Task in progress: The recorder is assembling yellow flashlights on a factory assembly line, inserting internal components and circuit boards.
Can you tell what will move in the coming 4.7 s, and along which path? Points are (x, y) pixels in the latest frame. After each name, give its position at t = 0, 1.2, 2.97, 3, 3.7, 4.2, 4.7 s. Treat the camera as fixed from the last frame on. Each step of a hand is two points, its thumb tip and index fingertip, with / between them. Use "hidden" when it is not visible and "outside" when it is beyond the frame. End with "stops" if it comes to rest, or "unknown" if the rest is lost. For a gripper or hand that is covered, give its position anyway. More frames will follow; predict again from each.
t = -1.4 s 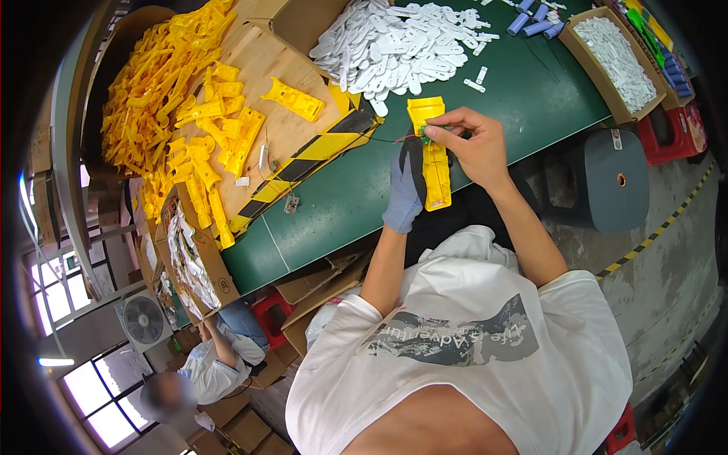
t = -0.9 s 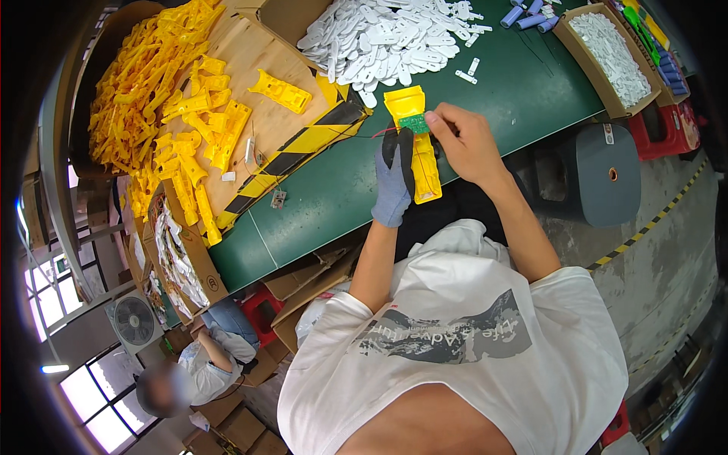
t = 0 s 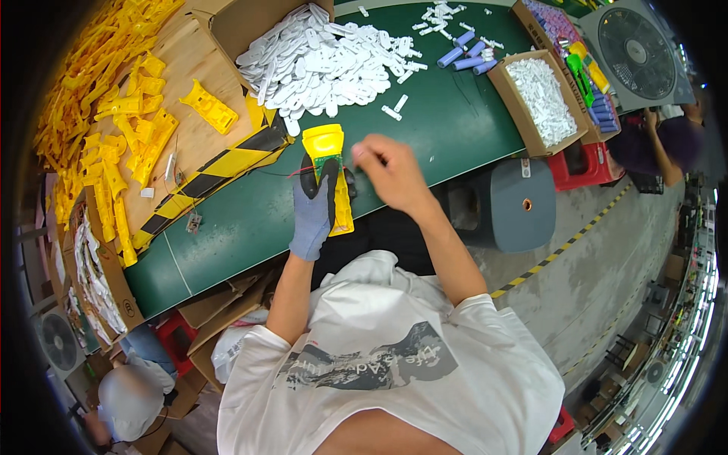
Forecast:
yellow flashlight housing: (333, 180) (338, 167) (342, 169) (342, 169) (339, 165) (338, 165) (340, 171)
green circuit board with wires: (326, 166) hidden (318, 179) stops
small white plastic strip: (400, 104) (400, 104) (382, 161) (382, 161) (378, 159) (378, 158) hidden
purple cylindrical battery: (468, 63) (468, 63) (468, 63) (468, 63) (468, 63) (408, 107) (350, 158)
left hand: (333, 165)/(331, 156) (346, 178)/(344, 163) (328, 176)/(322, 162) (328, 176)/(322, 162) (327, 170)/(323, 164) stops
right hand: (357, 152)/(366, 162) (371, 183)/(363, 148) (384, 163)/(384, 154) (385, 165)/(384, 155) (422, 66)/(422, 57) (471, 67)/(463, 56) (353, 162)/(358, 150)

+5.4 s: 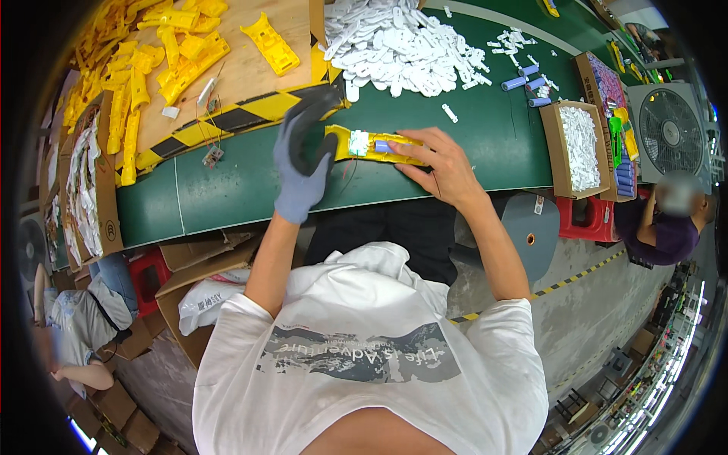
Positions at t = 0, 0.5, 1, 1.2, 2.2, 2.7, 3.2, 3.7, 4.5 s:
yellow flashlight housing: (375, 147) (362, 140) (350, 148) (353, 148) (362, 155) stops
green circuit board with wires: (358, 143) (352, 122) (343, 123) (352, 122) (357, 131) (358, 135) (357, 134) (359, 135) (355, 139)
small white plastic strip: hidden (392, 188) (352, 198) (354, 199) (361, 206) stops
purple cylindrical battery: (388, 147) (382, 157) (349, 173) (350, 167) (360, 183) hidden hidden hidden hidden
white oval plastic switch plate: hidden hidden hidden (439, 83) (389, 144) (375, 136) (373, 135) (373, 136) (367, 140)
left hand: (329, 140)/(319, 111) (373, 169)/(328, 120) (354, 132)/(346, 105) (347, 127)/(353, 108) (362, 132)/(362, 119) (362, 138)/(356, 127) (360, 135)/(358, 129) (363, 138)/(360, 130) (358, 145)/(352, 130)
right hand: (401, 166)/(395, 148) (368, 177)/(397, 146) (427, 83)/(434, 71) (428, 81)/(437, 73) (379, 148)/(380, 147) (371, 151)/(374, 125) (371, 151)/(374, 126) (370, 156)/(370, 133) (369, 155)/(365, 130)

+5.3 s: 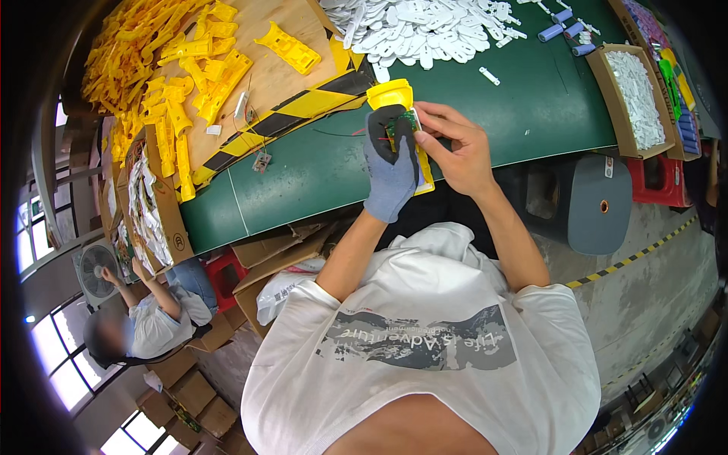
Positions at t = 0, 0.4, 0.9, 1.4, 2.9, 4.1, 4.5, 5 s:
yellow flashlight housing: (408, 138) (411, 134) (437, 100) outside hidden hidden hidden hidden
green circuit board with wires: (402, 122) (402, 111) (425, 81) outside hidden hidden hidden hidden
small white plastic strip: (424, 188) (421, 186) (468, 151) hidden hidden hidden hidden hidden
purple cylindrical battery: hidden (418, 165) (457, 122) (541, 14) hidden hidden hidden hidden
white oval plastic switch plate: (416, 121) (417, 113) (442, 81) outside hidden hidden hidden hidden
yellow flashlight housing: (288, 48) (288, 48) (288, 48) (288, 48) (288, 48) (337, 114) (404, 138) (412, 135)
left hand: (409, 125)/(399, 115) (405, 114)/(398, 101) (444, 106)/(402, 58) (448, 154)/(428, 106) (390, 151)/(384, 123) (349, 113)/(345, 95) (417, 138)/(424, 120) (277, 169)/(249, 160)
right hand: (421, 137)/(414, 112) (432, 151)/(421, 107) (449, 160)/(471, 117) (530, 45)/(550, 29) outside (587, 112)/(548, 93) (561, 38)/(548, 20) (551, 41)/(549, 25)

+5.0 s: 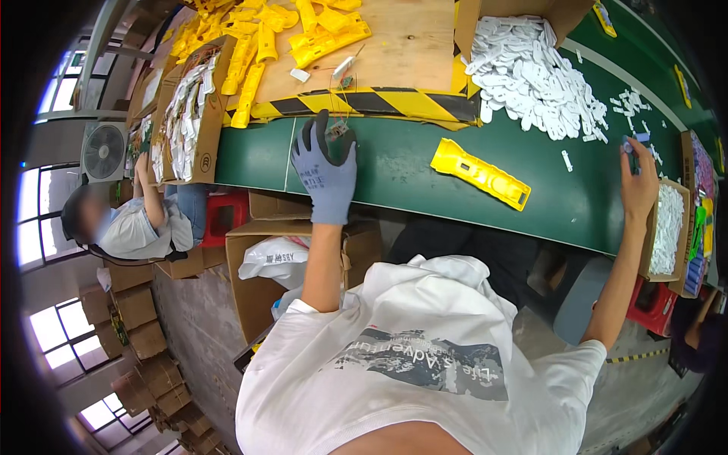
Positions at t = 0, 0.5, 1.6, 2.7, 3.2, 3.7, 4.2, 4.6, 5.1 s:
yellow flashlight housing: (481, 174) (481, 174) (481, 174) (481, 174) (489, 158) (500, 137) (504, 150) (504, 152) (515, 166)
green circuit board with wires: (337, 130) hidden (520, 159) hidden (650, 322) stops
left hand: (347, 137)/(327, 115) (300, 109)/(296, 99) (508, 120)/(511, 114) (529, 149)/(526, 135) (454, 161)/(466, 130) (471, 143)/(470, 105) (479, 157)/(486, 124) (473, 157)/(475, 122) (488, 152)/(496, 125)
right hand: (623, 152)/(629, 139) (619, 159)/(630, 159) (557, 185)/(563, 180) (516, 222)/(507, 210) (507, 175)/(510, 166) (518, 167)/(525, 166) (529, 165)/(534, 161) (538, 160)/(526, 142) (542, 182)/(513, 149)

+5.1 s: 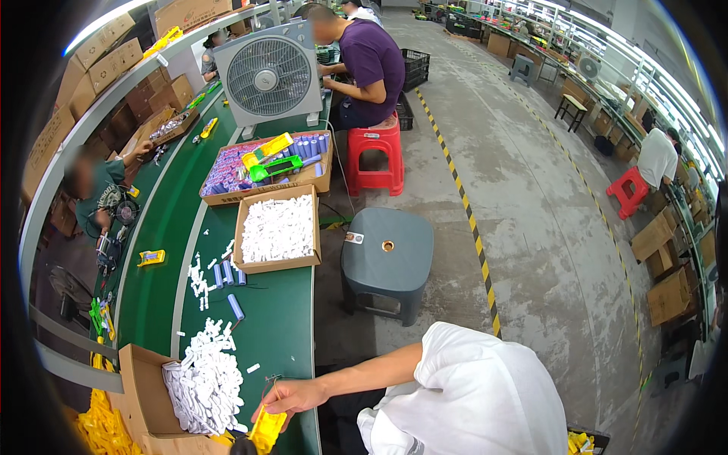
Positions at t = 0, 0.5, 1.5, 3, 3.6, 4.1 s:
yellow flashlight housing: (265, 433) outside outside (292, 430) stops
green circuit board with wires: (273, 379) (251, 420) (258, 441) (261, 450) stops
left hand: (264, 448)/(245, 445) (236, 451)/(223, 449) outside/(221, 451) (289, 437)/(265, 431) (291, 436)/(269, 428) (279, 436)/(273, 427)
right hand: (267, 414)/(257, 429) (276, 408)/(289, 430) (290, 420)/(272, 418) (281, 425)/(279, 424) stops

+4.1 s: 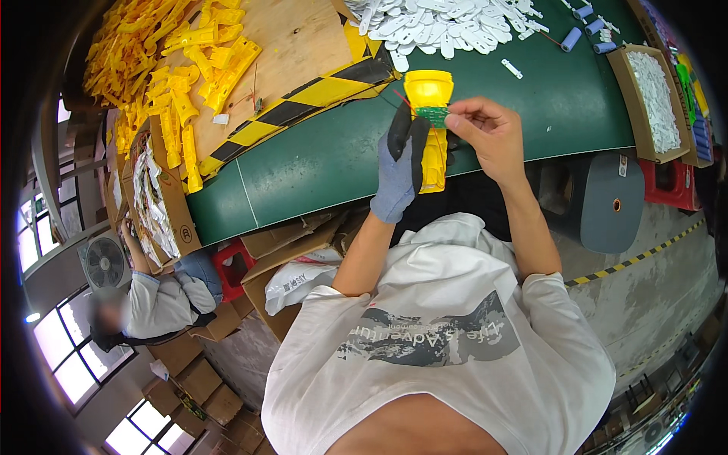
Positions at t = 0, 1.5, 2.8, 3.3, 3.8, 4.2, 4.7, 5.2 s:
yellow flashlight housing: (431, 132) (420, 133) (402, 115) (411, 132) (403, 140) (410, 136) stops
green circuit board with wires: (431, 116) (415, 112) (384, 101) (379, 121) (374, 140) (371, 154) stops
small white plastic strip: (512, 68) (512, 68) (512, 68) (512, 68) (512, 68) (511, 71) (502, 94) (495, 127)
left hand: (424, 120)/(425, 104) (416, 112)/(413, 100) (361, 115)/(392, 96) (413, 146)/(417, 117) (395, 151)/(394, 140) (396, 146)/(393, 133) stops
right hand: (445, 119)/(443, 111) (434, 120)/(441, 128) (433, 152)/(443, 116) (446, 155)/(443, 123) (450, 155)/(445, 125) (526, 80)/(536, 75) (510, 111)/(510, 102) (498, 118)/(499, 113)

